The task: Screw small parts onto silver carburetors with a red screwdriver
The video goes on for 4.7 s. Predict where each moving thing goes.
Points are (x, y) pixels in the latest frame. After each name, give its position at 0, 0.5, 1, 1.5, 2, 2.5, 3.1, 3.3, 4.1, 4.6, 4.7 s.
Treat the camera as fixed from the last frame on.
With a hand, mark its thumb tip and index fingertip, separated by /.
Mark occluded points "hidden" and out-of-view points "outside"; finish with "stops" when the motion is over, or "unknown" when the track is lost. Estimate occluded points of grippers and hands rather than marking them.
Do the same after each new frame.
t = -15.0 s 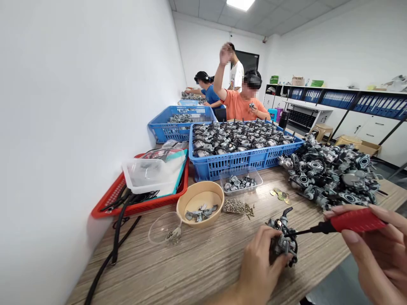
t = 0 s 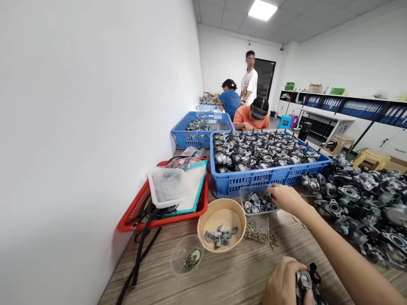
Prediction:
red-handled screwdriver: hidden hidden (284, 201) (348, 301) outside outside outside outside (351, 240) (314, 224) (311, 223)
silver carburetor with black hoses: (307, 286) (306, 287) (304, 288) (303, 289) (304, 302) outside (302, 304) (300, 304) (304, 304) outside outside
small silver metal cover: hidden hidden (269, 198) (312, 279) (312, 292) (309, 294) (305, 292) (303, 291) (305, 294) (305, 298) (305, 298)
right hand: (266, 199)/(267, 194) (254, 199)/(256, 194) (269, 202)/(271, 199) (317, 291)/(322, 288) outside/(318, 298) (321, 301)/(308, 290) (316, 297)/(308, 288) (313, 294)/(306, 286) (354, 232)/(366, 230) (315, 210)/(321, 210) (311, 210)/(315, 209)

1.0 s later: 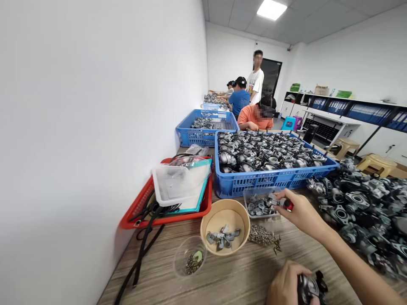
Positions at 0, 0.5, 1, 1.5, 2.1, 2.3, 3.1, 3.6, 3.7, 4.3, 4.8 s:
red-handled screwdriver: (289, 205) outside outside outside outside outside (363, 251) (322, 230) (319, 230) (339, 233) (393, 267)
silver carburetor with black hoses: (309, 297) (309, 298) outside outside outside outside outside outside outside outside outside
small silver metal cover: (274, 201) (319, 289) (320, 303) outside (312, 302) (310, 302) (312, 304) outside outside outside outside
small brass screw: hidden hidden hidden hidden hidden hidden hidden (298, 263) (298, 263) (302, 257) (324, 286)
right hand: (273, 205)/(276, 202) (325, 302)/(330, 299) outside outside/(316, 300) outside/(315, 298) (321, 304)/(313, 296) (366, 243)/(378, 241) (323, 217)/(329, 216) (319, 216)/(323, 215) (343, 219)/(349, 217) outside

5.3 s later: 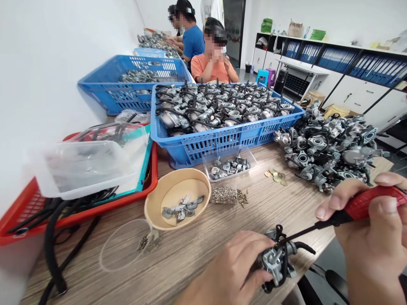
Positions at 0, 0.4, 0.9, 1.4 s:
red-handled screwdriver: (352, 213) (356, 217) (348, 218) (347, 219)
right hand: (375, 194)/(377, 186) (379, 198)/(380, 190) (375, 203)/(375, 192) (373, 206)/(373, 195)

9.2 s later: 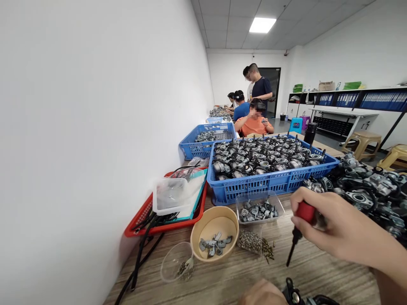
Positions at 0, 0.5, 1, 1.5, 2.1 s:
red-handled screwdriver: (301, 224) (275, 213) (294, 202) (337, 242) (358, 272)
silver carburetor with black hoses: hidden hidden (296, 302) outside outside
right hand: (292, 218)/(297, 221) (272, 208)/(272, 207) (285, 197)/(292, 199) (331, 221)/(343, 221) (353, 247)/(369, 254)

